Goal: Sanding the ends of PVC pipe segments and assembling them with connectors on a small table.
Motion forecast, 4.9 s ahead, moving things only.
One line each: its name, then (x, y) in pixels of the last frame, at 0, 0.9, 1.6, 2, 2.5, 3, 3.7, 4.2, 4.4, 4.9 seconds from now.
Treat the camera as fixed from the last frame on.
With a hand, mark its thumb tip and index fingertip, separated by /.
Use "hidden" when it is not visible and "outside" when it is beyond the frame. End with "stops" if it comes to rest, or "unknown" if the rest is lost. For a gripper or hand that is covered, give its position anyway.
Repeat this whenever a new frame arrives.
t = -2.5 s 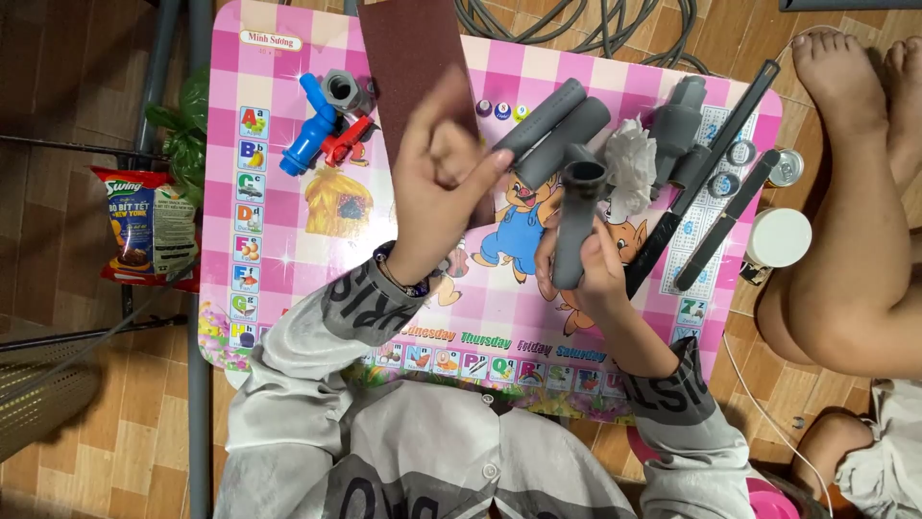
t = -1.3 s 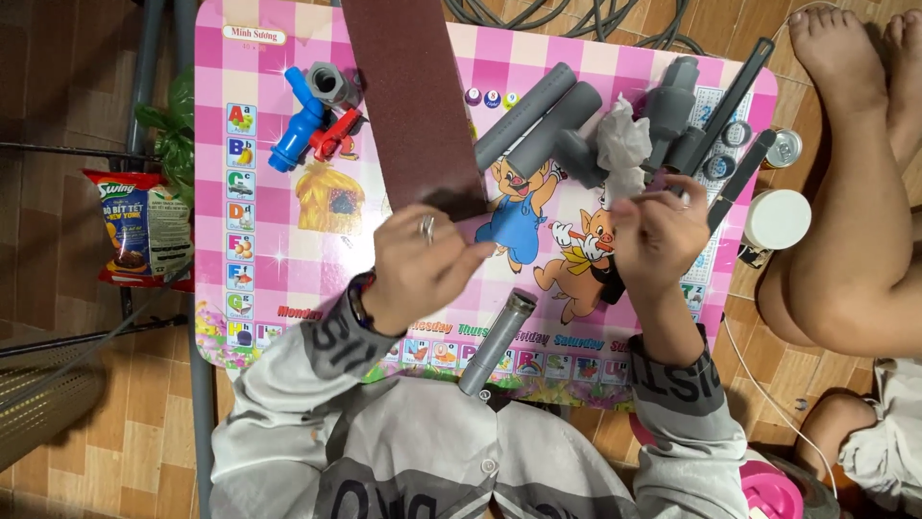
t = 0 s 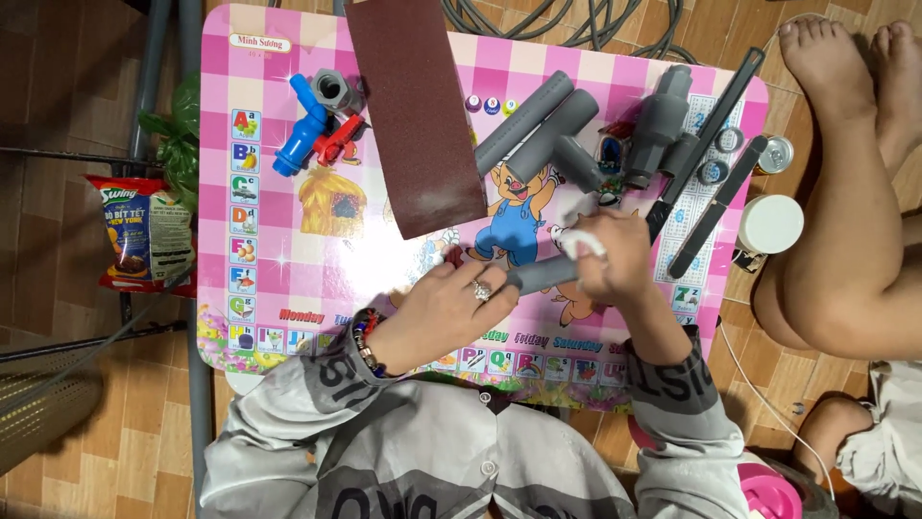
short grey PVC pipe with scorched end: (545, 274) (594, 247) (515, 236) (464, 200) (466, 245) (553, 230) (550, 222) (549, 221) (541, 226) (549, 205)
crumpled white tissue: (581, 241) (584, 240) (572, 243) (548, 238) (618, 183) (616, 197) stops
left hand: (508, 289)/(515, 284) (560, 295)/(544, 230) (493, 198)/(506, 185) (407, 171)/(444, 147) (393, 234)/(449, 197) (492, 262)/(495, 194) (486, 218)/(488, 186) (493, 238)/(489, 189) (491, 239)/(487, 202) (448, 195)/(428, 146)
right hand: (571, 244)/(570, 243) (548, 259)/(573, 220) (553, 252)/(563, 202) (536, 285)/(512, 250) (589, 255)/(600, 214) (626, 237)/(603, 211) (611, 233)/(600, 210) (621, 227)/(603, 205) (615, 225)/(586, 218) (599, 215)/(552, 242)

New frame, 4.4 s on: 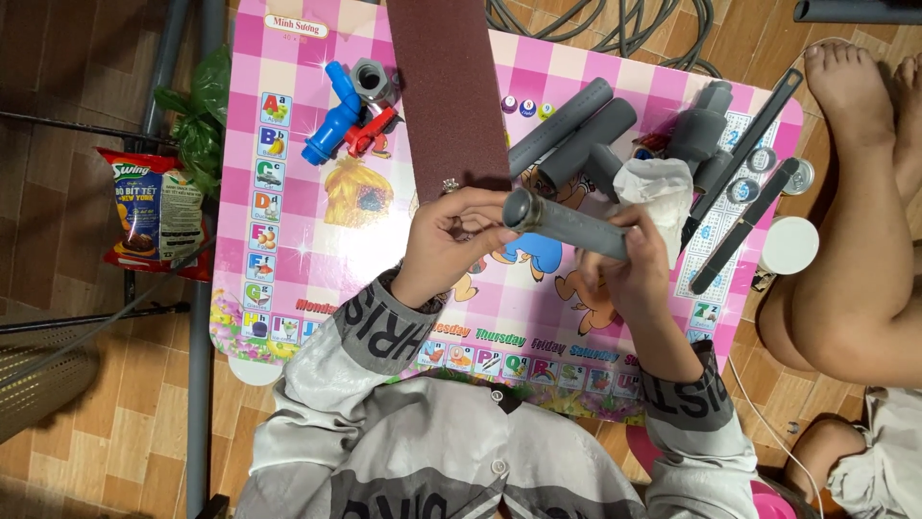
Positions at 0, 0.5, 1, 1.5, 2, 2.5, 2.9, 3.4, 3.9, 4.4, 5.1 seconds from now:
short grey PVC pipe with scorched end: (571, 226) (575, 206) (554, 247) (583, 240) (582, 231) (656, 248) (618, 277) (604, 229) (570, 239) (558, 256) (563, 276)
reddish-brown sandpaper sheet: (448, 101) (448, 101) (448, 101) (450, 110) (468, 108) (551, 190) (519, 347) (441, 265) (436, 262) (418, 246) (417, 244)
left hand: (518, 236)/(517, 199) (479, 189)/(465, 138) (546, 257)/(538, 191) (421, 201)/(397, 212) (459, 192)/(444, 189) (551, 288)/(528, 277) (533, 393)/(518, 303) (526, 298)/(498, 189) (519, 297)/(517, 216) (498, 289)/(511, 212) (493, 284)/(512, 211)
right hand: (640, 231)/(610, 222) (621, 219)/(573, 243) (579, 229)/(527, 267) (581, 242)/(562, 234) (583, 217)/(558, 222) (685, 249)/(640, 260) (650, 281)/(595, 264) (605, 225)/(572, 213) (556, 253)/(553, 230) (545, 271)/(525, 245) (566, 270)/(537, 258)

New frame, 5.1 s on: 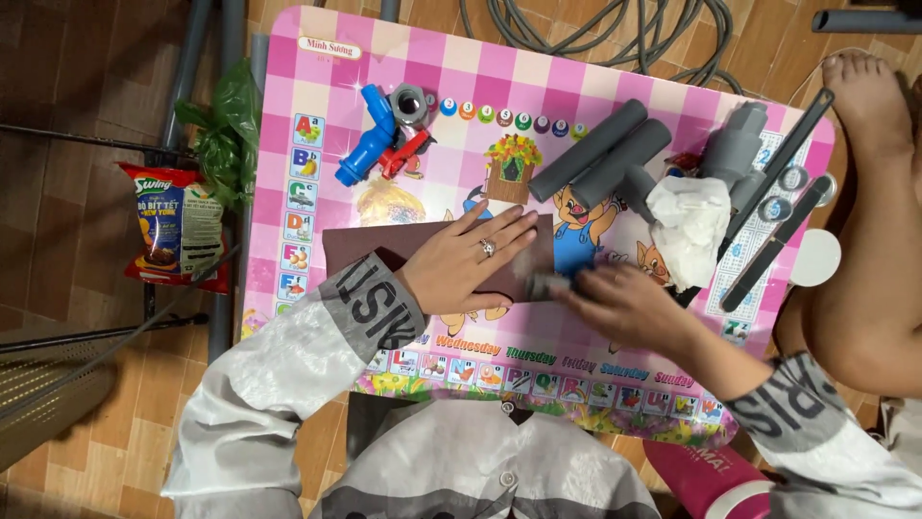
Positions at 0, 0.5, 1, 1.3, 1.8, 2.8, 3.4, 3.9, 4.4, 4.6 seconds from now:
short grey PVC pipe with scorched end: (583, 296) (590, 256) (588, 295) (593, 294) (570, 316) (582, 274) (606, 309) stops
reddish-brown sandpaper sheet: (438, 262) (435, 257) (435, 257) (435, 257) (435, 257) (435, 257) (474, 287) (478, 298) stops
left hand: (514, 303)/(535, 232) (507, 311)/(539, 236) (503, 314)/(541, 238) (504, 314)/(541, 239) (498, 318)/(538, 240) (499, 311)/(541, 239) (458, 170)/(541, 179) (212, 32)/(232, 62) unknown
right hand: (584, 288)/(557, 277) (594, 265)/(557, 252) (592, 285)/(566, 282) (586, 293)/(561, 287) (569, 300)/(542, 295) (584, 273)/(569, 247) (500, 385)/(469, 332) (434, 368)/(437, 363) (423, 431)/(426, 428) (575, 192)/(580, 193)

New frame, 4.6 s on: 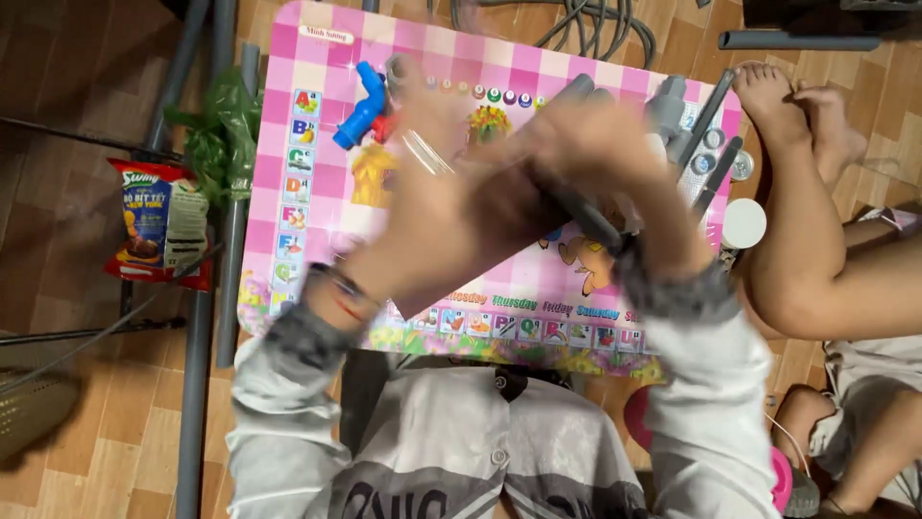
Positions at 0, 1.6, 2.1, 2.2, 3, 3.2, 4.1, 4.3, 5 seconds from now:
short grey PVC pipe with scorched end: (583, 213) (583, 213) (583, 213) (583, 213) (559, 225) (554, 214) (554, 222) (556, 201) (553, 237)
reddish-brown sandpaper sheet: (473, 234) (473, 234) (473, 234) (473, 234) (412, 219) (409, 213) (429, 198) stops
right hand: (548, 143)/(552, 143) outside outside outside (555, 237)/(571, 214) (549, 233)/(559, 206) (558, 238)/(548, 214) (560, 224)/(555, 198) (562, 264)/(555, 243)

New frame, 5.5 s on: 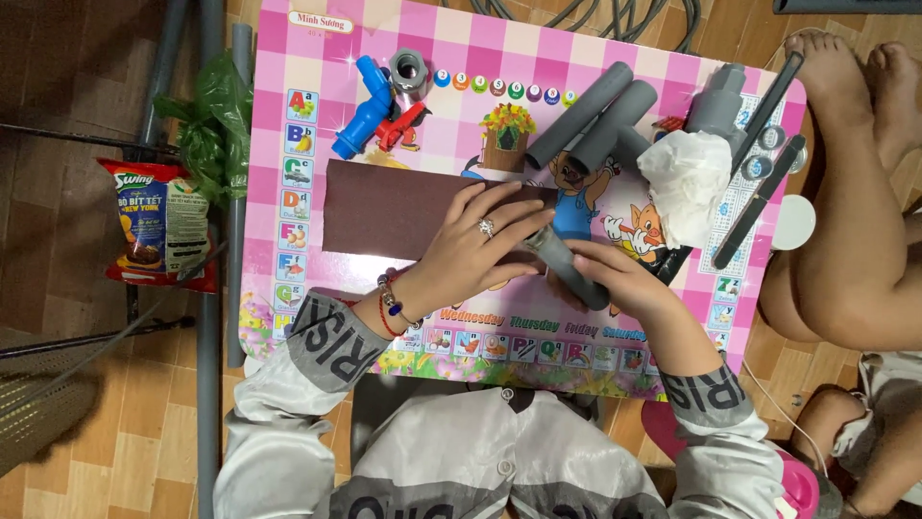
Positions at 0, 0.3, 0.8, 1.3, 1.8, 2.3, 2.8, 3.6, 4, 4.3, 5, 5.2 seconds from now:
short grey PVC pipe with scorched end: (568, 268) (568, 270) (574, 269) (576, 242) (572, 275) (563, 268) (562, 256) (593, 225) (579, 229) (577, 249) (577, 242) (576, 238)
crumpled white tissue: (684, 182) (684, 182) (684, 182) (679, 169) (729, 192) (698, 135) (680, 140) stops
left hand: (541, 272)/(552, 212) (537, 269)/(541, 228) (532, 257)/(539, 232) (528, 254)/(524, 214) (534, 268)/(539, 228) (530, 258)/(531, 217) (526, 253)/(528, 213) (481, 178)/(490, 148) (510, 265)/(523, 192) stops
right hand: (577, 262)/(547, 255) (583, 288)/(543, 243) (606, 260)/(570, 240) (645, 191)/(689, 146) (746, 200)/(787, 173) (653, 178)/(703, 126) (672, 221)/(691, 185) (584, 239)/(596, 193) (552, 236)/(544, 207) (560, 253)/(547, 230) (565, 249)/(549, 225) (556, 250)/(550, 214)

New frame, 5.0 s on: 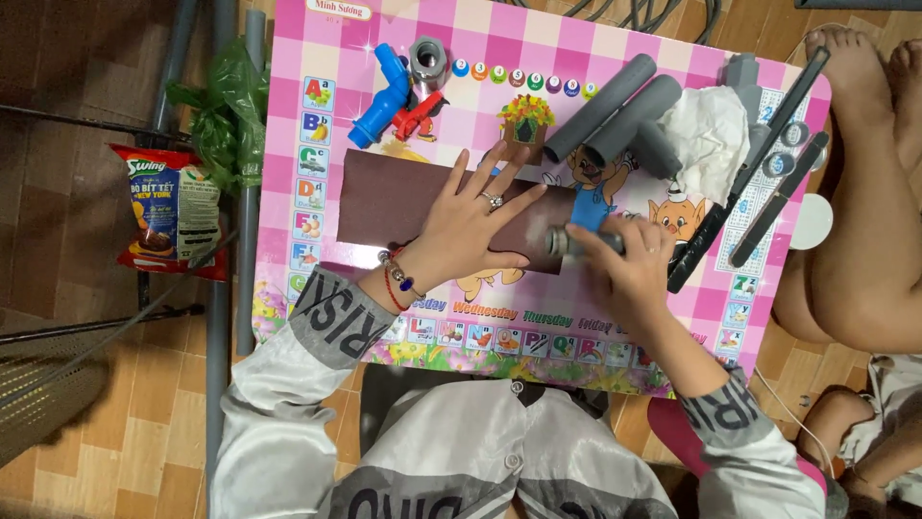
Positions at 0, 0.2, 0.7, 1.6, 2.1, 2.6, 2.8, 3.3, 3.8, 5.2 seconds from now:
short grey PVC pipe with scorched end: (596, 244) (596, 239) (602, 229) (592, 257) (630, 248) (611, 240) (611, 247) (595, 227) (591, 238) (602, 266)
right hand: (582, 250)/(567, 225) (574, 250)/(568, 214) (578, 245)/(573, 205) (569, 269)/(561, 233) (650, 253)/(623, 241) (627, 210)/(585, 190) (621, 221)/(580, 205) (572, 243)/(594, 191) (563, 242)/(570, 214) (576, 266)/(586, 243)

